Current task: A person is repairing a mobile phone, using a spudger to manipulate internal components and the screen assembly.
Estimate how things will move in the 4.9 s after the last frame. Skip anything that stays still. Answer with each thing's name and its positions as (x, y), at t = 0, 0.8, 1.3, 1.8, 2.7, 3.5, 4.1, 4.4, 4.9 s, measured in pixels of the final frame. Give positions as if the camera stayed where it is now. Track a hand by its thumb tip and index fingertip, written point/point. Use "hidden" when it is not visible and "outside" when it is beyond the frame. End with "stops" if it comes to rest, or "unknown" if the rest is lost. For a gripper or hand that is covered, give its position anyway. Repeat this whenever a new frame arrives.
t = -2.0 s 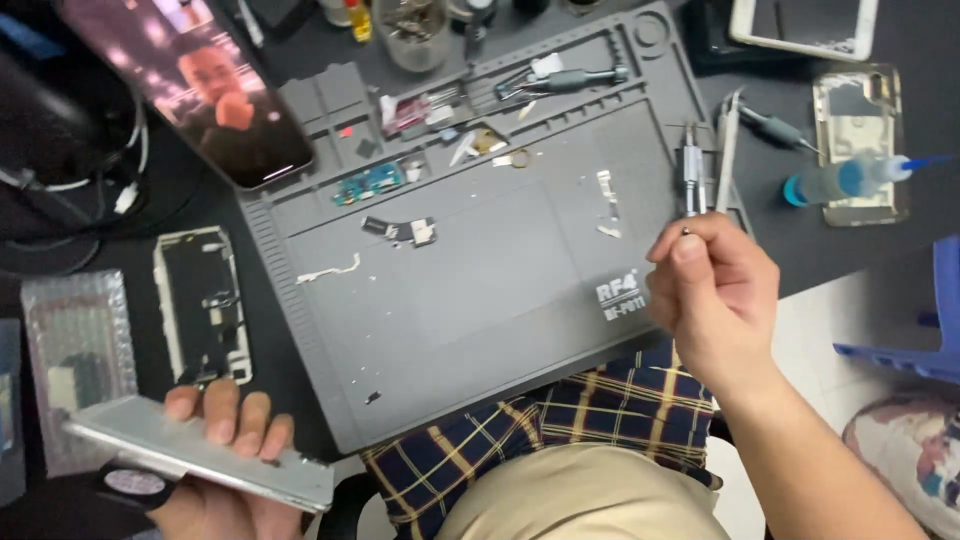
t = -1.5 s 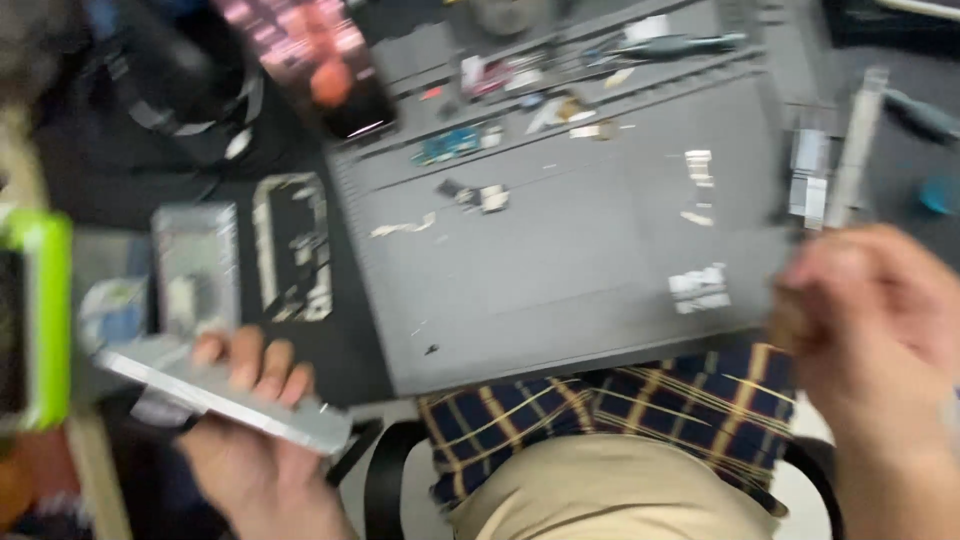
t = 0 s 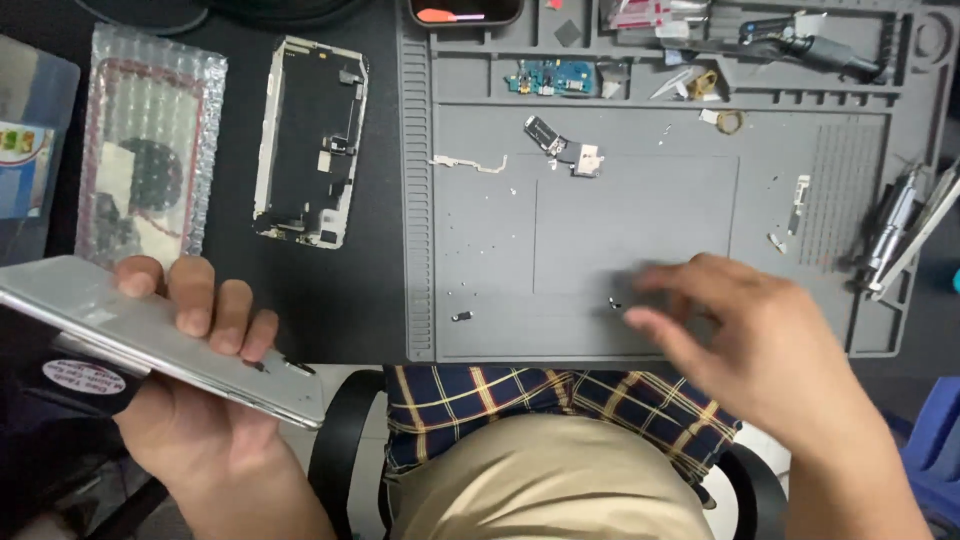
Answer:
silver opened phone body: (158, 342) (214, 348) (254, 357) (530, 394) (629, 430) (638, 426) (631, 433) stops
black pry tool with round sticker: (82, 375) (113, 395) (179, 415) (443, 432) (713, 449) (714, 430) (707, 440) stops
dark metal tweezers: hidden hidden hidden hidden (766, 462) (768, 422) (758, 433) stops
left hand: (126, 352)/(144, 300) (177, 381)/(181, 304) (232, 358)/(224, 307) (611, 430)/(476, 346) (679, 472)/(611, 419) (682, 462)/(612, 400) (650, 427)/(608, 416) (641, 420)/(606, 415) (636, 424)/(605, 415)
right hand: (635, 321)/(641, 286) (774, 127)/(780, 120) unknown

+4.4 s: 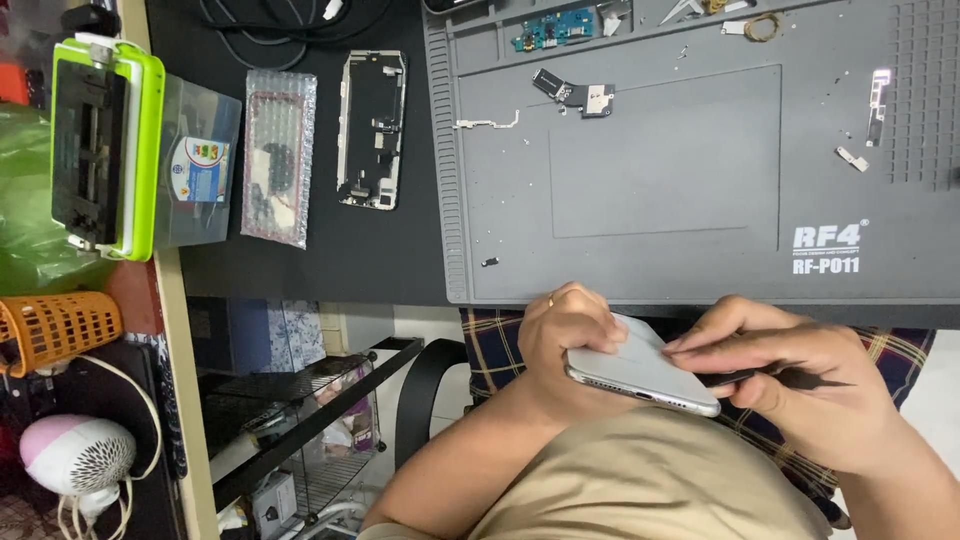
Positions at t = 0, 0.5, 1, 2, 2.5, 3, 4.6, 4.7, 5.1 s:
silver opened phone body: (639, 368) (638, 369) (626, 367) (630, 268) (569, 250) (548, 219) (671, 236) (673, 238) (686, 245)
black pry tool with round sticker: (725, 378) (722, 381) (725, 380) (691, 262) (540, 217) (555, 167) (766, 223) (771, 232) (773, 262)
dark metal tweezers: (802, 378) (802, 380) (818, 385) (784, 294) outside outside outside outside outside
left hand: (645, 350)/(604, 341) (630, 349)/(604, 343) (675, 386)/(593, 329) (658, 243)/(629, 223) (520, 190)/(560, 207) (516, 212)/(524, 132) (675, 231)/(661, 181) (681, 230)/(668, 186) (682, 229)/(680, 193)
right hand: (734, 386)/(687, 364) (735, 389)/(687, 366) (735, 392)/(687, 356) (691, 289)/(682, 254) outside outside outside outside outside

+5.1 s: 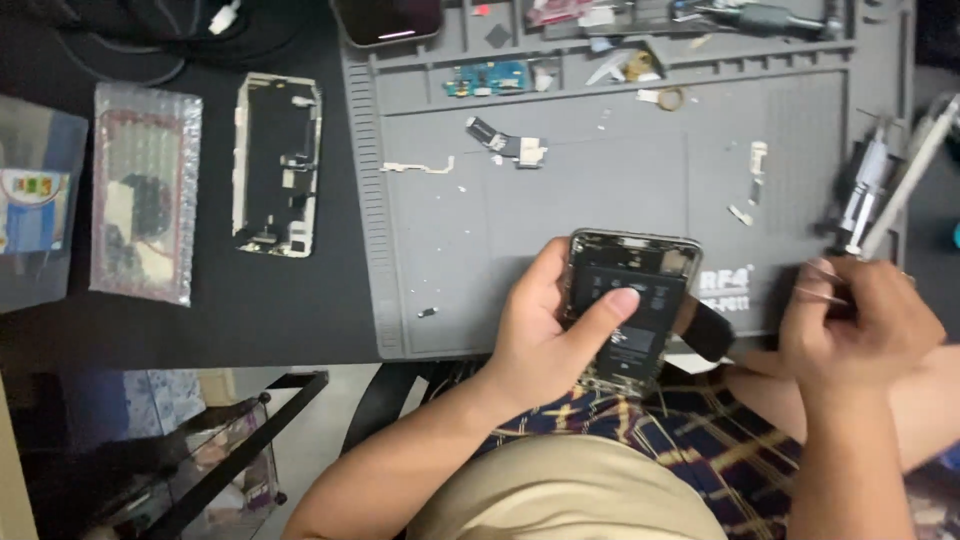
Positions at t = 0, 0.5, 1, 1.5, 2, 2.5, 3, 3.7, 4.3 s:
silver opened phone body: (630, 312) (623, 331) (635, 315) (637, 317) (695, 308) (649, 322) (637, 364) (660, 383) (643, 376)
black pry tool with round sticker: (705, 330) (698, 358) (707, 334) (713, 340) (764, 376) (704, 399) (705, 415) (744, 414) (729, 390)
dark metal tweezers: (833, 293) (823, 300) (838, 302) (798, 381) (856, 440) (812, 430) (812, 418) (824, 403) (825, 397)
left hand: (627, 298)/(619, 261) (625, 298)/(619, 274) (625, 294)/(623, 264) (628, 295)/(624, 267) (678, 316)/(656, 224) (669, 408)/(629, 229) (664, 426)/(635, 304) (713, 435)/(627, 337) (682, 421)/(615, 353)
right hand: (825, 271)/(820, 280) (824, 279)/(814, 285) (830, 284)/(834, 284) (733, 372)/(721, 305) (741, 387)/(760, 337) (689, 416)/(688, 353) (697, 421)/(671, 374) (731, 434)/(700, 385) (729, 403)/(682, 368)

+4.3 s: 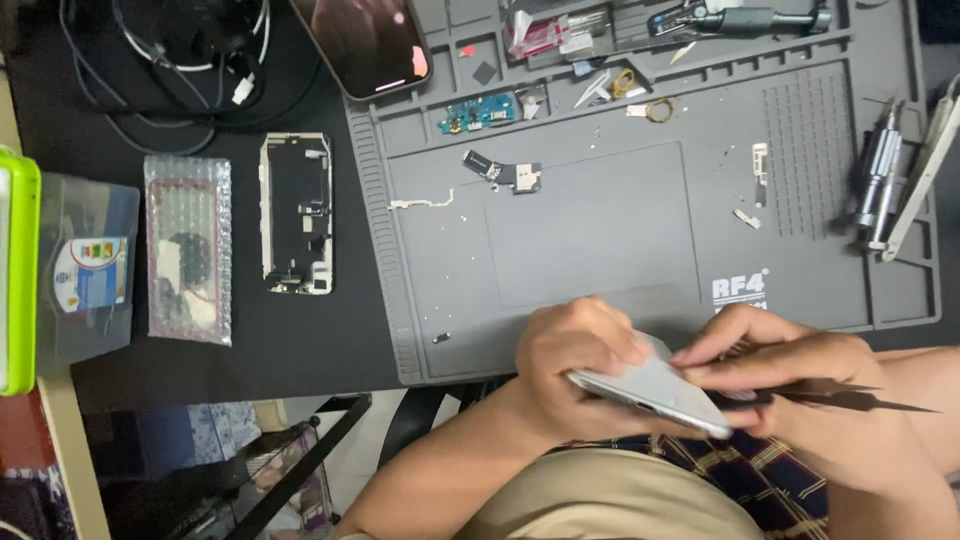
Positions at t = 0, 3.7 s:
silver opened phone body: (653, 387) (671, 380)
black pry tool with round sticker: (741, 397) (751, 375)
left hand: (693, 432)/(617, 367) (643, 427)/(638, 404)

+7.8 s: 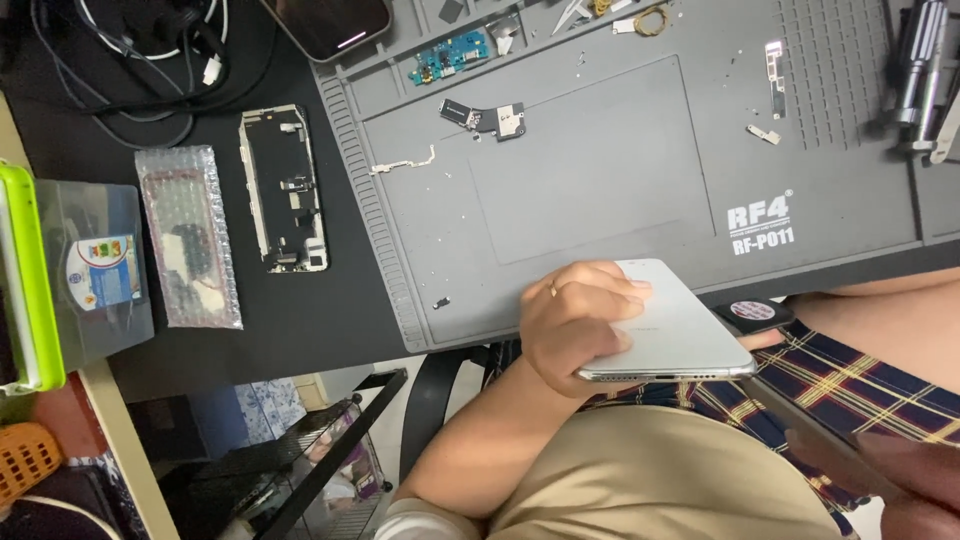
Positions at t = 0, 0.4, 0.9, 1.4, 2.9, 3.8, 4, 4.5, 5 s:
silver opened phone body: (667, 322) (668, 323) (656, 297) (724, 332) (739, 479) (709, 459) (687, 414) (628, 384) (572, 415)
black pry tool with round sticker: (751, 314) (752, 314) (749, 285) (845, 402) (833, 484) (816, 473) (798, 446) (731, 412) (679, 451)
dark metal tweezers: hidden hidden hidden hidden (930, 466) (895, 456) (859, 427) (798, 389) (761, 435)
left hand: (645, 384)/(626, 351) (638, 379)/(624, 337) (714, 329)/(597, 297) (818, 403)/(685, 270) (792, 537)/(709, 449) (769, 527)/(689, 423) (769, 476)/(662, 380) (691, 440)/(586, 355) (632, 482)/(525, 388)

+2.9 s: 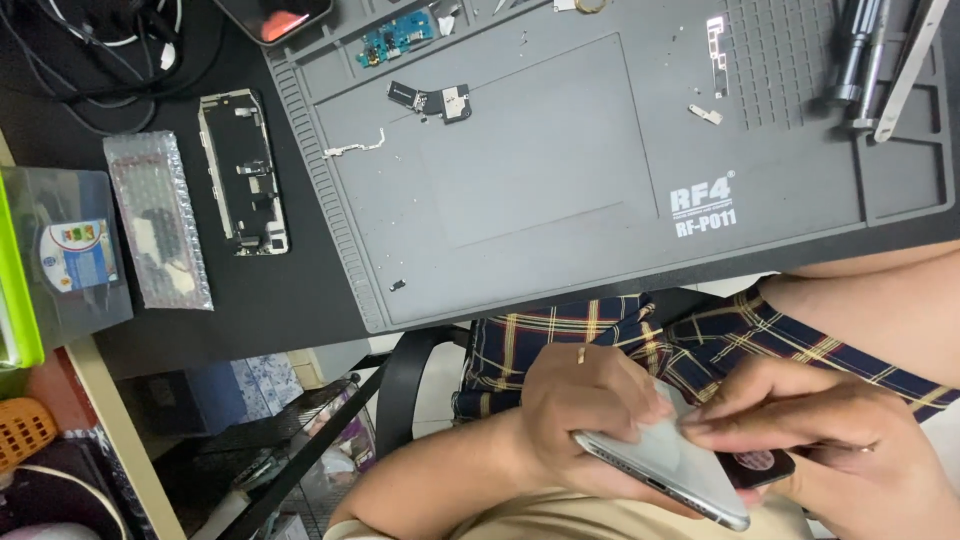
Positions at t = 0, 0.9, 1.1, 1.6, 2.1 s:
silver opened phone body: (667, 457) (639, 438) (625, 394) (569, 365) (512, 395)
black pry tool with round sticker: (754, 463) (738, 452) (725, 426) (661, 392) (606, 429)
dark metal tweezers: (855, 447) (820, 437) (797, 409) (737, 370) (694, 415)
left hand: (704, 512)/(631, 427) (680, 502)/(614, 402) (680, 454)/(586, 360) (600, 418)/(519, 336) (548, 458)/(456, 367)
right hand: (739, 466)/(696, 438) (727, 457)/(679, 423) (693, 431)/(667, 406) (640, 403)/(643, 424) (602, 443)/(578, 395)

